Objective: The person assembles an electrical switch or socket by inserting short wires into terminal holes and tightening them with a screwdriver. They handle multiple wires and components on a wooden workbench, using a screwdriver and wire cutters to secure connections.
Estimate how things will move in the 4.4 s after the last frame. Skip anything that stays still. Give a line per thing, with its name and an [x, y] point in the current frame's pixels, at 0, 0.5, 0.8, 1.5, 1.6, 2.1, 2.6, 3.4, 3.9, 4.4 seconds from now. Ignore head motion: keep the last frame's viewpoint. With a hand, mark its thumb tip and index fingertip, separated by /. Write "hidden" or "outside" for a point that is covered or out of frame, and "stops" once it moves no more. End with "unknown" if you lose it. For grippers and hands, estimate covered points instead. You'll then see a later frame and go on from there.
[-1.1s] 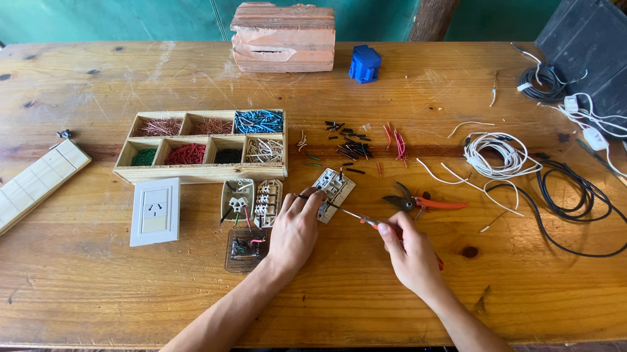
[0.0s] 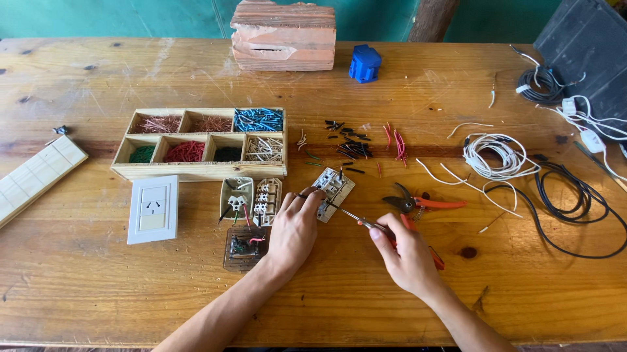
right hand: [373, 232]/[374, 234] [366, 239]/[371, 224] [367, 226]/[367, 234] [363, 226]/[374, 221] [361, 240]/[374, 225] [369, 229]/[374, 224] [367, 228]/[370, 229] [359, 233]/[365, 243] [364, 228]/[372, 244] [360, 232]/[367, 235]

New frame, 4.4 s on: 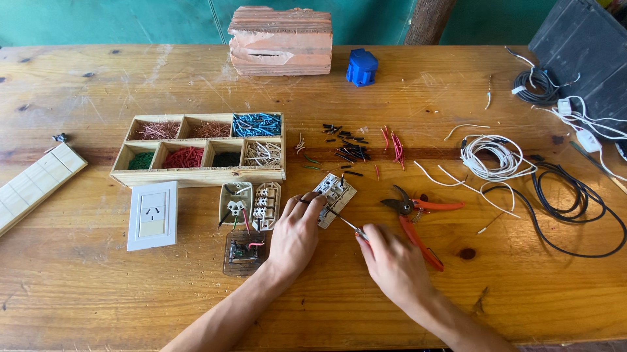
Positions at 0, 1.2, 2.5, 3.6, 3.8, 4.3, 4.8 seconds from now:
red and black screwdriver: [363, 235] [361, 231] [384, 226] stops
left hand: [305, 220]/[323, 199] [307, 213]/[321, 199] [313, 215]/[322, 199] [331, 214]/[326, 191] [325, 212]/[328, 188] [337, 236]/[332, 235] [349, 249]/[344, 247]
right hand: [359, 236]/[365, 239] [353, 233]/[362, 236] [382, 235]/[392, 235] [375, 229]/[387, 214] [373, 230]/[388, 214] [378, 236]/[385, 230] [373, 242]/[378, 240]

